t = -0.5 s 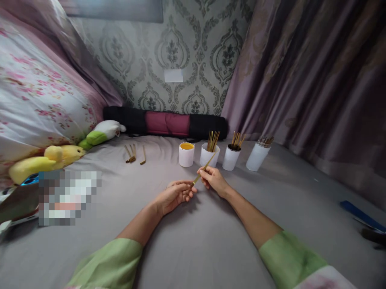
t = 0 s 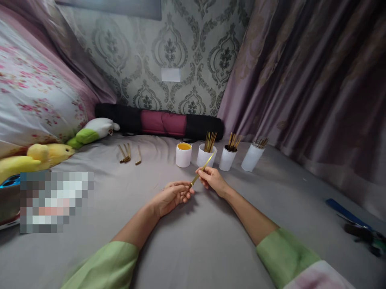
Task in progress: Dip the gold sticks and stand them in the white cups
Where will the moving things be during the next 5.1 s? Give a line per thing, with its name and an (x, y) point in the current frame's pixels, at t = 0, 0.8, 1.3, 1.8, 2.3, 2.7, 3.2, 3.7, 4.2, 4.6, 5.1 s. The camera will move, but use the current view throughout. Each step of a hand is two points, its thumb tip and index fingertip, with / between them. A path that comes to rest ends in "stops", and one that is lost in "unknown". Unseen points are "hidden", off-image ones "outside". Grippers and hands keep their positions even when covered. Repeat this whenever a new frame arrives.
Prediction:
gold stick: (201, 171) (201, 173) (203, 171) (203, 172) (208, 168) (219, 154) (230, 137) (226, 135) (215, 138) (213, 141) (210, 142)
left hand: (190, 189)/(193, 184) (190, 190)/(192, 184) (190, 190)/(192, 185) (191, 188)/(192, 184) (188, 186)/(191, 182) (186, 184)/(188, 181) (184, 183)/(187, 180) stops
right hand: (199, 171)/(197, 173) (214, 155)/(209, 159) (220, 151)/(217, 155) (221, 152)/(219, 156) (226, 147)/(224, 152) (238, 136)/(235, 140) (250, 120)/(245, 124) (239, 117)/(236, 121) (221, 121)/(219, 125) (215, 125)/(213, 129) (211, 129)/(208, 132)

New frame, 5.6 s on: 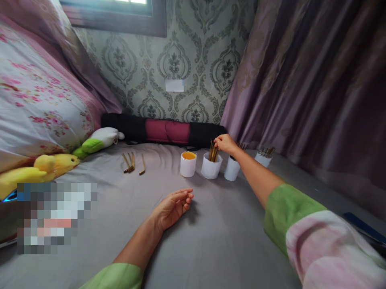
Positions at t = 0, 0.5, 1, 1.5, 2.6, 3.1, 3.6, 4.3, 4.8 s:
left hand: (189, 193)/(192, 190) (189, 193)/(192, 190) (189, 193)/(192, 190) (189, 193)/(192, 190) (189, 194)/(191, 190) (189, 194)/(191, 190) (189, 194)/(192, 190) (190, 192)/(192, 190) (167, 175)/(167, 175)
right hand: (215, 140)/(213, 143) (215, 140)/(214, 144) (215, 140)/(214, 144) (217, 140)/(215, 143) (225, 144)/(222, 149) (214, 163)/(211, 170) (201, 175)/(199, 183) (200, 178)/(198, 186) (201, 179)/(198, 186)

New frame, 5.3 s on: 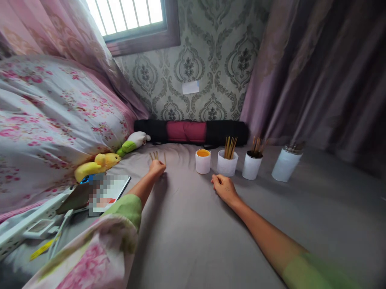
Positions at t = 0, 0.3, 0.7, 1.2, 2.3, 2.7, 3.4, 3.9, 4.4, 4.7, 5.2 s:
gold stick: hidden hidden hidden hidden hidden hidden hidden (167, 159) (173, 162) (175, 164) (182, 166)
left hand: (166, 166)/(165, 166) (163, 168)/(163, 167) (164, 168)/(163, 168) (164, 168)/(164, 169) (165, 168)/(165, 167) (164, 167)/(165, 168) (164, 163)/(165, 163) (170, 163)/(171, 163) (177, 167)/(177, 164) (181, 169)/(181, 165) (188, 171)/(189, 170)

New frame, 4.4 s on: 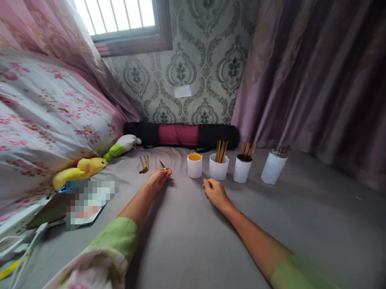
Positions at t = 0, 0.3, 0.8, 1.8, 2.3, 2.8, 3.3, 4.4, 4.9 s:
gold stick: (163, 166) (166, 168) (172, 170) (181, 163) (191, 162) (204, 165) (207, 176) stops
left hand: (168, 172)/(168, 168) (172, 173)/(172, 169) (179, 176)/(180, 174) (189, 185)/(191, 180) (190, 188)/(195, 182) (192, 191)/(198, 185) (192, 195)/(199, 188) (194, 193)/(198, 192) (195, 193)/(199, 192)
right hand: (205, 180)/(203, 187) (205, 180)/(203, 188) (205, 180)/(203, 188) (204, 180)/(202, 186) (205, 180)/(202, 185) (203, 182)/(199, 183) stops

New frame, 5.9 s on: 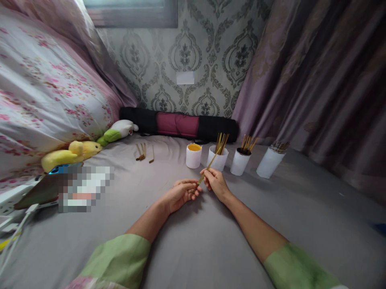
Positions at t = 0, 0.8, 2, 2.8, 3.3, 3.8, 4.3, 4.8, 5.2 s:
gold stick: (207, 169) (208, 169) (211, 170) (223, 162) (243, 141) (236, 138) (227, 140) (223, 143) (221, 144)
left hand: (198, 187)/(201, 182) (198, 187)/(200, 185) (197, 187)/(198, 185) (193, 183)/(196, 181) (192, 182)/(194, 180) stops
right hand: (205, 171)/(202, 174) (211, 162)/(206, 166) (228, 150)/(225, 155) (244, 142)/(240, 147) (263, 122)/(258, 129) (256, 115)/(251, 121) (238, 119)/(234, 124) (228, 125)/(225, 130) (223, 130)/(221, 134)

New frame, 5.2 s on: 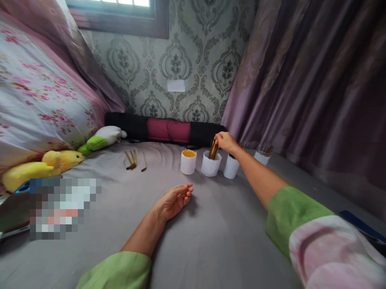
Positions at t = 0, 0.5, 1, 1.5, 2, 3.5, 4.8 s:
right hand: (216, 136)/(214, 140) (216, 138)/(213, 142) (214, 137)/(211, 140) (211, 138)/(209, 140) (213, 137)/(211, 137) (223, 142)/(220, 149) (203, 173)/(201, 180)

